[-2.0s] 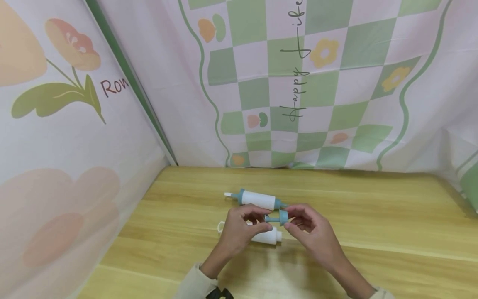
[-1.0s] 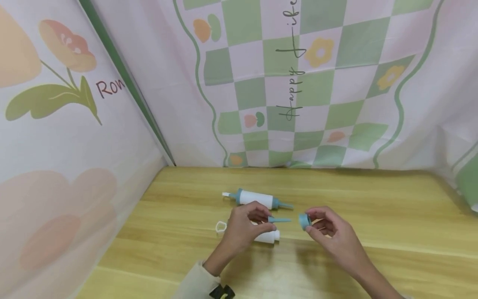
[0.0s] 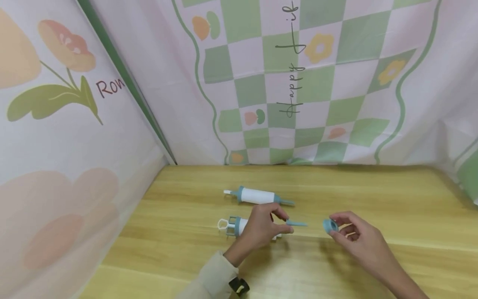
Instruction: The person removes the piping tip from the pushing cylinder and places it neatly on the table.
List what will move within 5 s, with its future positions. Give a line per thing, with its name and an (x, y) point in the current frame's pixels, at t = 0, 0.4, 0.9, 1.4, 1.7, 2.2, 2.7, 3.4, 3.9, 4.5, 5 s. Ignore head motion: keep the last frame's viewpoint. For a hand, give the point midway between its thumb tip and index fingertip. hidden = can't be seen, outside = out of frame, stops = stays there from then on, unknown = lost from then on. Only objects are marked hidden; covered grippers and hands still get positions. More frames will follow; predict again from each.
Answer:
teal piping tip: (296, 223) (305, 228) (316, 230) (325, 235) (327, 238) stops
teal coupler ring: (330, 226) (341, 230) (348, 234) (355, 241) (356, 243) (355, 242) stops
left hand: (300, 226) (310, 232) (319, 233) (328, 238) (330, 241) (331, 242) (334, 241) (336, 241) (336, 240) (333, 237) (328, 231)
right hand: (339, 224) (349, 230) (356, 233) (363, 240) (363, 241) (360, 241) (359, 241) (359, 232) (354, 230) (350, 225) (346, 220)

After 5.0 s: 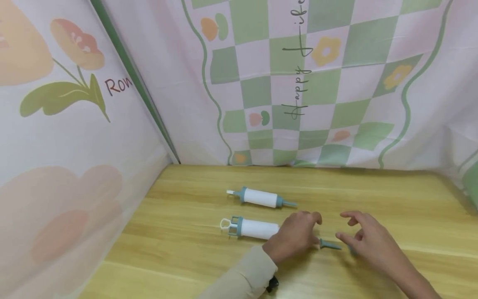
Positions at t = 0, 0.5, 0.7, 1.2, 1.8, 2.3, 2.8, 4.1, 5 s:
left hand: (330, 234) (318, 220) (307, 216) (277, 202) (261, 193) (244, 185) (236, 186) (244, 190) (254, 194)
right hand: (348, 223) (338, 215) (334, 209) (323, 200) (315, 192) (317, 188) (318, 189) (308, 193) (295, 199)

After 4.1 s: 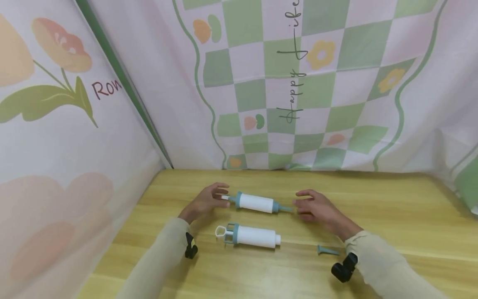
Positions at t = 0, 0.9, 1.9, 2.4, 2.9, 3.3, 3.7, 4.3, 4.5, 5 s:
white and teal piping cylinder: (255, 203) (254, 202) (252, 204) (251, 201) (249, 200) (249, 202) (250, 202) (253, 207) (255, 209) (258, 213)
teal coupler ring with piping tip: (279, 208) (276, 207) (274, 206) (274, 203) (272, 201) (272, 202) (274, 203) (280, 208) (283, 210) (288, 214)
left hand: (239, 195) (249, 199) (248, 201) (246, 198) (242, 197) (242, 200) (242, 200) (245, 205) (246, 205) (247, 210)
right hand: (305, 198) (291, 203) (283, 207) (282, 203) (281, 199) (282, 199) (284, 201) (289, 205) (292, 207) (297, 208)

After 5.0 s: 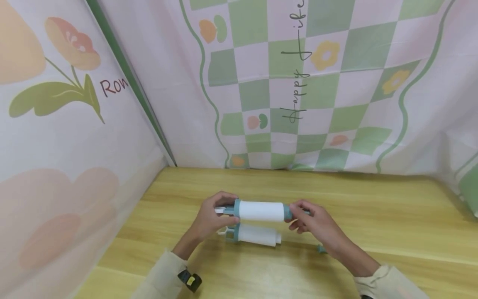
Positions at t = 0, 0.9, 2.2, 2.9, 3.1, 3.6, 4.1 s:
teal coupler ring with piping tip: (288, 213) (294, 216) stops
right hand: (298, 207) (301, 212) (304, 216) (302, 217) (302, 217) (306, 210) (309, 207)

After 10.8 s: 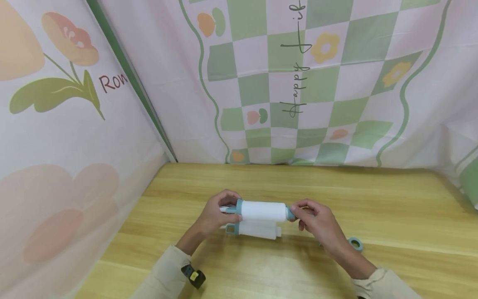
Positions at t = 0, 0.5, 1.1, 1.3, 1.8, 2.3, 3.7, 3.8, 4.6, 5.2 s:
white and teal piping cylinder: (261, 211) (259, 210) (259, 208) (259, 208) (257, 201) (255, 196) stops
teal coupler ring with piping tip: (291, 213) (290, 211) (294, 210) (296, 209) (299, 206) (299, 206) (298, 207) stops
left hand: (251, 208) (249, 207) (247, 207) (248, 206) (247, 200) (247, 195) (252, 194) (252, 194) (247, 191) (242, 187)

